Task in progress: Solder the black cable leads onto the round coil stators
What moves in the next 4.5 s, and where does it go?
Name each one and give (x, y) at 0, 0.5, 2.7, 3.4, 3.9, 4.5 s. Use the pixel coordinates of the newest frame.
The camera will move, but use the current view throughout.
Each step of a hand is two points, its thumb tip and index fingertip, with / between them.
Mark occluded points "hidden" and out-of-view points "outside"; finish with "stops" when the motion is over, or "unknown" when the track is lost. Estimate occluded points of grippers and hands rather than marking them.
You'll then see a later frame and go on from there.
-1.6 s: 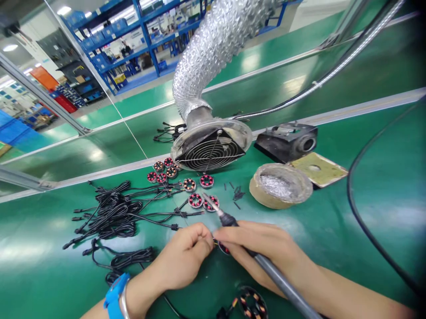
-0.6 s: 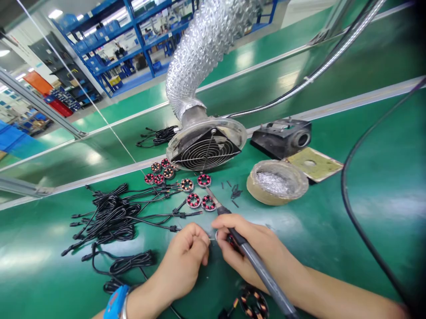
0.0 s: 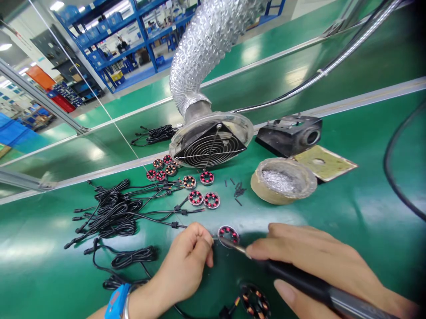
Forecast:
soldering iron: (303, 281) (302, 288) hidden (241, 251) (247, 256) (254, 255)
bundled black cable: (134, 257) (134, 257) (135, 257) (128, 263) (131, 260) (131, 259)
left hand: (208, 232)/(208, 252) (209, 233)/(209, 252) (211, 232)/(209, 252) (211, 242)/(212, 261) (211, 242)/(210, 257) (222, 240)/(209, 252)
right hand: (282, 269)/(258, 258) (275, 269)/(252, 270) unknown

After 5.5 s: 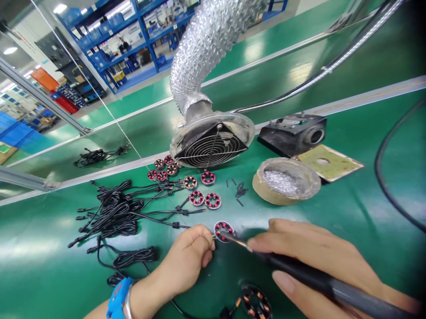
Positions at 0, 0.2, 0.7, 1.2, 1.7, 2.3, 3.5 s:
soldering iron: (306, 275) (305, 281) (304, 280) (302, 260) (304, 266) (306, 295) (315, 298)
left hand: (210, 241)/(211, 249) (211, 241)/(210, 249) (216, 234)/(208, 247) stops
right hand: (276, 264)/(250, 248) (278, 269)/(259, 263) (277, 266)/(258, 263) (275, 254)/(259, 251) (275, 257)/(258, 257) (280, 279)/(257, 277) (283, 277)/(264, 272)

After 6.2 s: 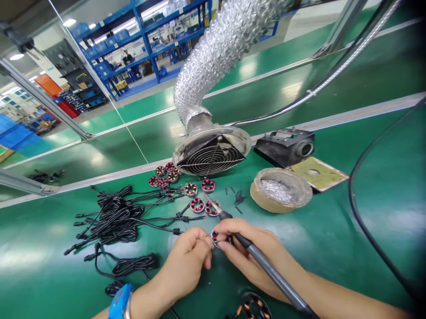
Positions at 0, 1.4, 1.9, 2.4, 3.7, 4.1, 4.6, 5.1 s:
soldering iron: (253, 251) (300, 284) (346, 283) hidden (239, 251) (232, 257) (215, 250) (199, 243)
round red coil stator: (219, 238) (221, 238) (222, 237) (220, 238) hidden hidden hidden (188, 246)
bundled black cable: (135, 264) (137, 263) (137, 263) (135, 263) (134, 263) (134, 263) (137, 268) (100, 266)
bundled black cable: (115, 288) (115, 288) (115, 288) (115, 288) (115, 288) (115, 288) (115, 288) (70, 303)
left hand: (212, 237)/(208, 250) (214, 237)/(210, 251) (215, 237)/(209, 250) (215, 236)/(209, 252) (209, 242)/(211, 256) (214, 297)/(227, 261) (127, 306)/(133, 261) (70, 290)/(81, 284)
right hand: (226, 241)/(216, 235) (276, 270)/(258, 272) (309, 267)/(283, 253) unknown

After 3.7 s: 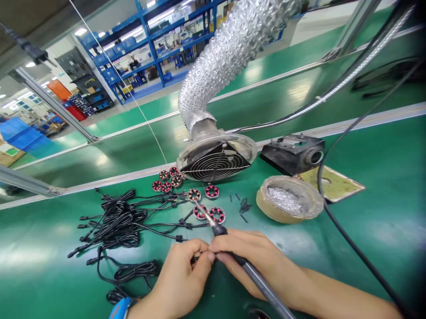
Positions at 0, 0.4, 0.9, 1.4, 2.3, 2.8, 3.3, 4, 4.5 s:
soldering iron: (245, 264) (238, 269) (219, 261) (203, 253) (149, 134) (198, 209) (253, 247) (290, 284) (251, 292)
round red coil stator: hidden hidden hidden (182, 263) (142, 146) (130, 146) stops
bundled black cable: (136, 270) (136, 270) (138, 275) (100, 272) (110, 154) (95, 156) stops
bundled black cable: (121, 295) (121, 295) (121, 295) outside hidden hidden hidden hidden hidden
round red coil stator: (158, 186) (158, 186) (158, 186) (158, 186) (158, 186) (158, 186) (159, 179) (206, 262) (236, 287)
round copper coil stator: (164, 175) (164, 175) (164, 175) (164, 175) (164, 175) (164, 175) (181, 195) (221, 241) (224, 237)
left hand: (213, 252)/(215, 267) (218, 312)/(232, 273) (128, 315)/(135, 267) (72, 295)/(83, 288) (90, 197)/(97, 195) (130, 203)/(133, 189) (161, 182)/(163, 177) (217, 264)/(205, 226) (203, 286)/(216, 281)

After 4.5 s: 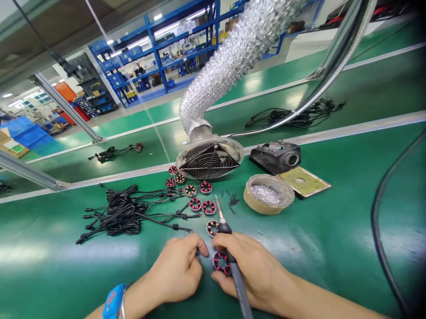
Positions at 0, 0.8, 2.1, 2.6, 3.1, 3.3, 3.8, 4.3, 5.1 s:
soldering iron: (233, 263) (237, 257) (242, 258) (242, 251) (241, 245) (241, 245) (252, 255) (249, 251) (246, 244)
round red coil stator: (222, 262) (221, 258) (226, 252) (226, 250) (227, 248) (227, 246) hidden hidden (223, 240)
bundled black cable: hidden hidden hidden (120, 226) (114, 227) (52, 209) (132, 271) (136, 270) (139, 263)
left hand: (195, 263)/(206, 259) (218, 255)/(207, 251) (222, 255)/(206, 262) (201, 262)/(201, 266) (156, 221)/(158, 224) (62, 212)/(61, 214) (198, 255)/(197, 262) (216, 240)/(212, 268) (219, 247)/(218, 259)
right hand: (226, 267)/(216, 251) (233, 267)/(216, 242) (238, 260)/(221, 241) unknown

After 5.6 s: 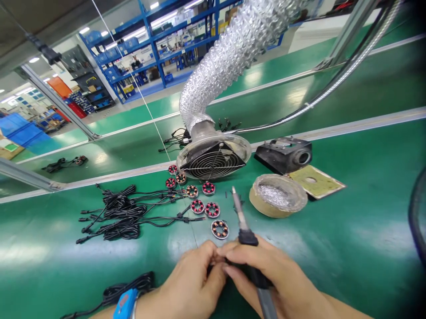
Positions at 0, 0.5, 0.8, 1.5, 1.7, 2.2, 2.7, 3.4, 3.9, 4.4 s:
soldering iron: (254, 264) (253, 263) (253, 265) (259, 266) (299, 274) (312, 262) (310, 263) (310, 276) (315, 277) (261, 273)
left hand: (224, 264)/(219, 273) (219, 262)/(216, 274) (217, 263)/(216, 272) (219, 254)/(211, 265) (217, 256)/(211, 266) (216, 253)/(211, 266) (215, 254)/(211, 267) (216, 254)/(212, 268) (217, 255)/(212, 268) (221, 254)/(215, 269)
right hand: (237, 265)/(227, 261) (237, 257)/(228, 257) (241, 259)/(230, 260) (244, 257)/(229, 252) (271, 264)/(250, 240) (271, 253)/(261, 254) (271, 255)/(261, 254) (275, 267)/(266, 268) (280, 266)/(266, 260) (237, 254)/(224, 258)

